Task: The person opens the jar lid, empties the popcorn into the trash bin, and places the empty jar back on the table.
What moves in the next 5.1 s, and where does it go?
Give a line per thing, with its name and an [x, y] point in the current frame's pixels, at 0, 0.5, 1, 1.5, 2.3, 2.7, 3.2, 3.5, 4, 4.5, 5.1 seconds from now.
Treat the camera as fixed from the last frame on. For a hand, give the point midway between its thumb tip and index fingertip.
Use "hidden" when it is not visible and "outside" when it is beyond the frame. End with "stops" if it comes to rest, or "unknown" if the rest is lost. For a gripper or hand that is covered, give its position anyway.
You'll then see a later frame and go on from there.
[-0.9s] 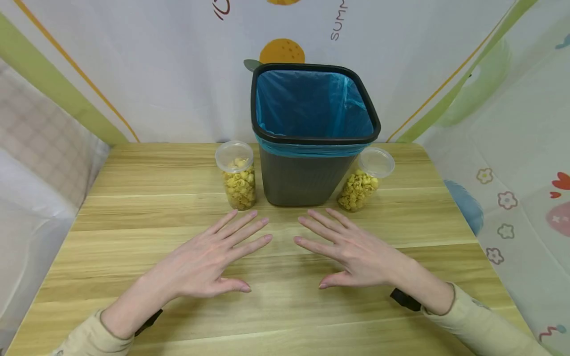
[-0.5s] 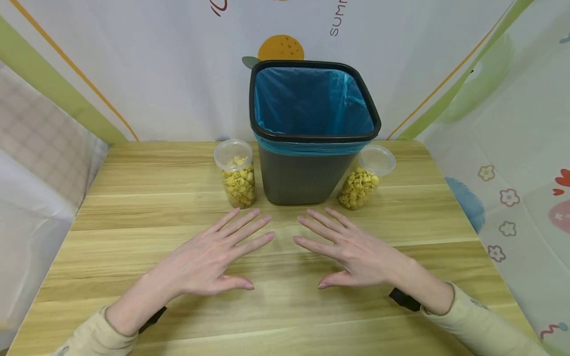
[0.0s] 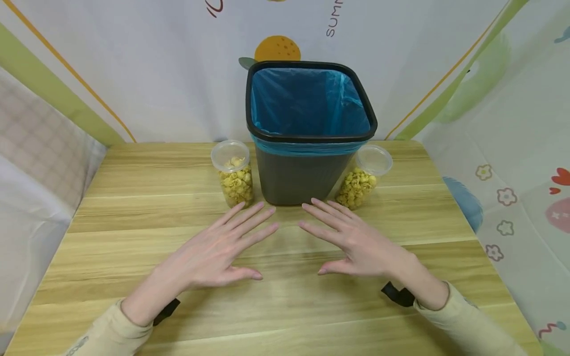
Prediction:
clear plastic popcorn jar: [361, 180] [361, 180] [361, 180] [361, 180] [363, 186] [357, 197] [327, 211] [318, 216] [314, 215] [312, 215] [309, 214]
clear plastic jar lid: [374, 159] [374, 159] [374, 159] [375, 158] [381, 165] [379, 172] [353, 192] [341, 201] [342, 203] stops
left hand: [266, 251] [279, 245] [293, 240] [308, 235] [311, 230] [313, 224] [306, 218] [307, 223] [304, 219] stops
right hand: [305, 249] [321, 227] [364, 180] [368, 157] [370, 161] [366, 171] [338, 192] [327, 201] [336, 195] [330, 206] [334, 195]

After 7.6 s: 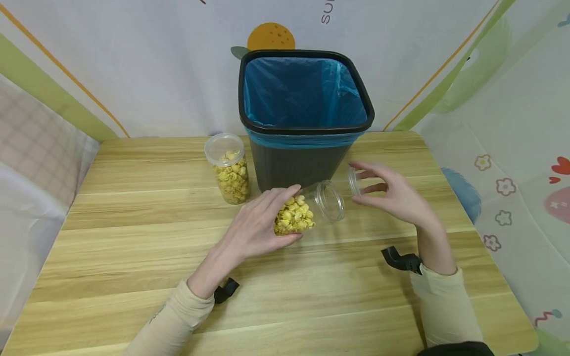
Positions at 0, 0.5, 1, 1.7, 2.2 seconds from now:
clear plastic jar lid: [355, 183] [354, 184] [356, 192] [355, 196] [356, 201]
right hand: [347, 180] [344, 179] [345, 189] [344, 194] [350, 172]

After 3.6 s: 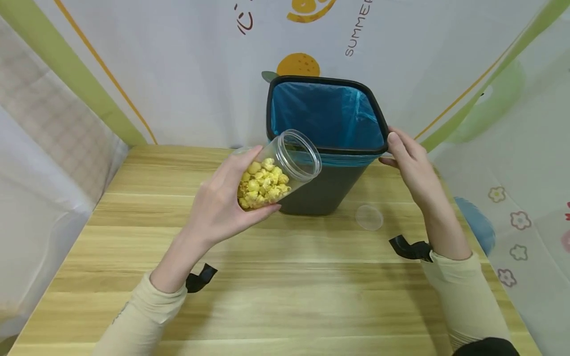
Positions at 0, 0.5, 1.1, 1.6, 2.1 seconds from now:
clear plastic popcorn jar: [275, 173] [260, 141] [270, 115] [273, 91] [277, 87]
left hand: [265, 181] [250, 149] [260, 122] [265, 96] [274, 88]
right hand: [382, 128] [370, 132] stops

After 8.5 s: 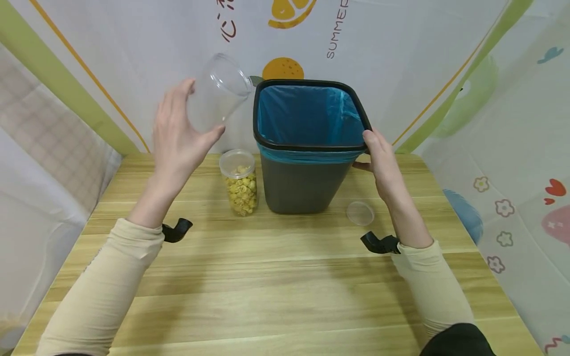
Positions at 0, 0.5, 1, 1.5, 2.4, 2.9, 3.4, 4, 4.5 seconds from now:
clear plastic popcorn jar: hidden [198, 115] [202, 137] [206, 152] [211, 163] [210, 164] [215, 164] stops

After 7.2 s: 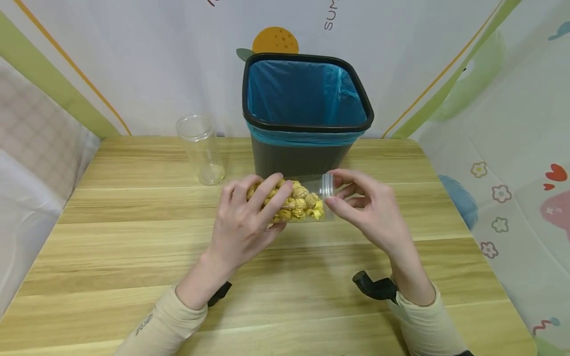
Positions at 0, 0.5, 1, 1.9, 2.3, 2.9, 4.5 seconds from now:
clear plastic jar lid: [328, 194] [328, 195] [325, 193] [322, 192] [323, 191] [325, 193] [373, 202]
right hand: [324, 187] [322, 194] [323, 179] [320, 186] [316, 182] [318, 199] [363, 202]

